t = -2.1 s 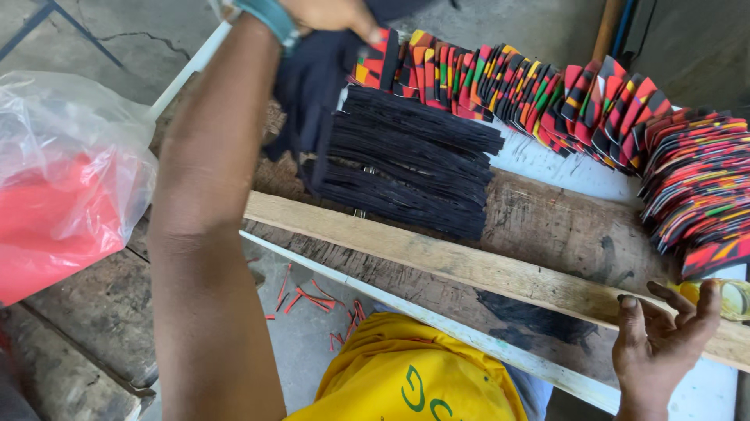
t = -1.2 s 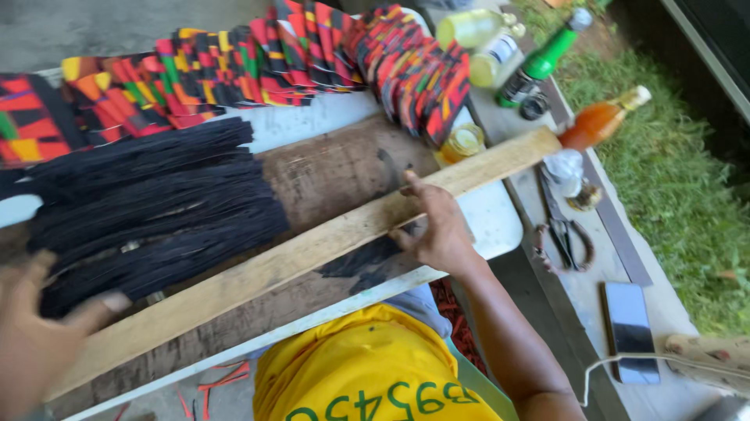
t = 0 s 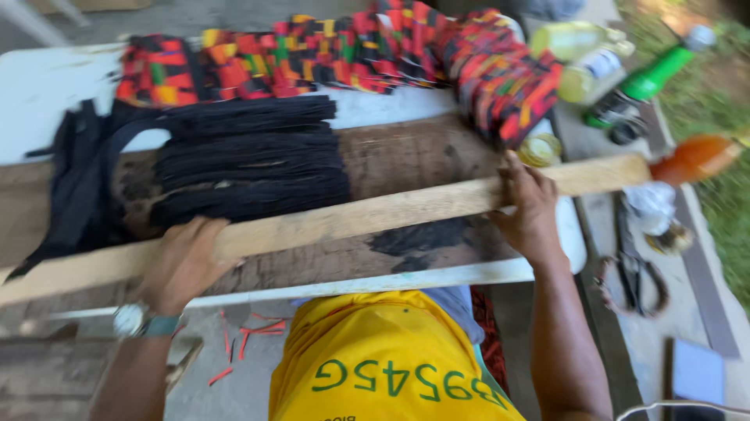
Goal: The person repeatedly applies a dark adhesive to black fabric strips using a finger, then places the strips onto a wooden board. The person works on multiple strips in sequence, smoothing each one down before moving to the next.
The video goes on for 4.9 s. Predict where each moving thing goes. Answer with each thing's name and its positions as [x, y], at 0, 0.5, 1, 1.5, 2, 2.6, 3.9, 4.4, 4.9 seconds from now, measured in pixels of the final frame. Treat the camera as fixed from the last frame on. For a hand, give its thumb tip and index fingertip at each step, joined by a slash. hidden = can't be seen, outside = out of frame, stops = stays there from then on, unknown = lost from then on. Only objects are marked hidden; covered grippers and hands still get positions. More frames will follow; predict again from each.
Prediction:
long wooden plank: [316, 225] [330, 209] [323, 187] [305, 211] [313, 216] [283, 186] [340, 187] [314, 161] [357, 28]
left hand: [237, 261]/[222, 224] [232, 247]/[216, 209] [227, 218]/[209, 176] [214, 248]/[202, 211] [222, 257]/[208, 219] [171, 214]/[159, 185] [275, 217]/[255, 185] [247, 174]/[230, 151] outside
right hand: [486, 213]/[507, 148] [482, 206]/[503, 149] [480, 196]/[513, 146] [475, 204]/[503, 155] [479, 201]/[505, 160] [474, 191]/[502, 156] unknown

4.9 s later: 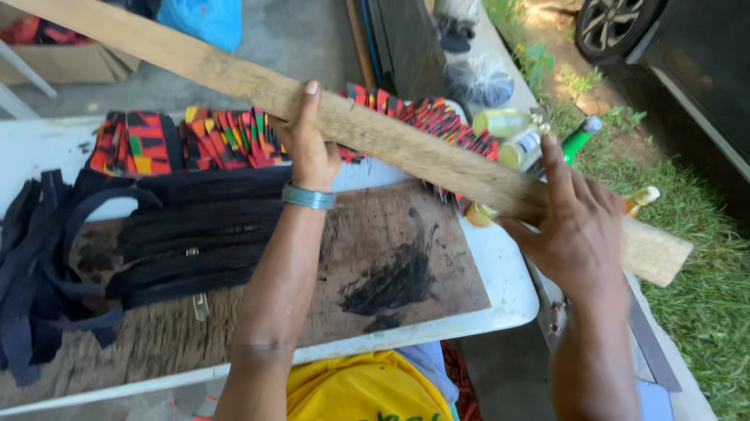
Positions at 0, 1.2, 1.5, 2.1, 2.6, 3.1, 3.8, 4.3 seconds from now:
long wooden plank: [340, 119] [515, 75] [501, 73] [491, 81] [471, 83] [419, 97] stops
loose bundle of black fabric strips: [41, 269] [41, 269] [41, 269] [41, 269] [41, 269] [41, 269] outside outside
small glass jar of yellow adhesive: [482, 213] [482, 213] [482, 213] [482, 213] [482, 213] [480, 206] [497, 212] [494, 213]
left hand: [308, 83]/[283, 77] [451, 61]/[459, 65] [441, 66]/[462, 73] [442, 156]/[491, 184] [513, 360]/[558, 347] [358, 354]/[347, 341] [59, 262]/outside outside
right hand: [500, 218]/[558, 131] [671, 1]/outside [605, 7]/outside [571, 54]/[623, 15] [591, 79]/[655, 48] [457, 219]/[509, 177] [481, 225]/[498, 218] [477, 226]/[496, 218]

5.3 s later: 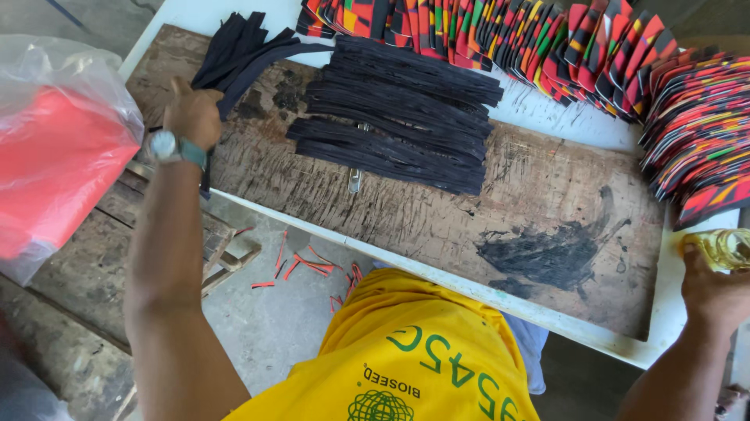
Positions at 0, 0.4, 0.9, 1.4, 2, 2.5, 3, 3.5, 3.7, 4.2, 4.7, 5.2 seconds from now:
loose bundle of black fabric strips: [225, 76] [369, 42] stops
small glass jar of yellow adhesive: [721, 249] [711, 246] [739, 250] outside outside outside outside outside outside [748, 250] [744, 280] [744, 280]
silver utility knife: [355, 177] [338, 184] [314, 196] [664, 289] outside outside stops
stack of colorful patterned fabric pieces: [701, 134] [701, 134] [701, 134] [701, 134] [701, 134] [701, 134] [701, 134] [701, 134] [701, 134] [701, 134] [701, 134] [747, 139]
left hand: [217, 111]/[224, 97] [360, 180]/[344, 172] [288, 187]/[304, 167] [605, 286]/[619, 270] outside outside outside [558, 310]/[571, 279] [543, 256]/[548, 233] [594, 257]/[606, 233] [640, 143]/[635, 130] outside/[704, 72]
right hand: [691, 257]/[719, 261] [678, 253]/outside [691, 254]/outside [737, 324]/outside outside outside outside outside [709, 264]/outside [723, 244]/outside [733, 279]/outside [686, 197]/outside

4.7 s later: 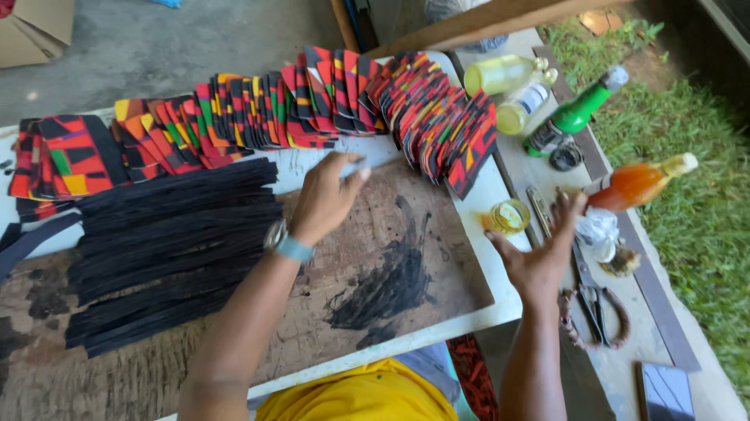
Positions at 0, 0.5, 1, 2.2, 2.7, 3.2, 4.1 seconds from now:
stack of colorful patterned fabric pieces: [436, 119] [446, 108] [447, 113] [282, 240] [191, 330] [135, 413] [105, 357]
left hand: [364, 172]/[359, 159] [420, 53]/[391, 76] [431, 81]/[423, 80] [263, 276]/[227, 225] [193, 364]/[156, 325] outside/[96, 411] outside/[0, 393]
right hand: [488, 230]/[584, 193] [432, 181]/[500, 140] [467, 145]/[512, 135] [325, 264]/[354, 204] [243, 383]/[248, 286] outside/[174, 350] outside/[141, 341]

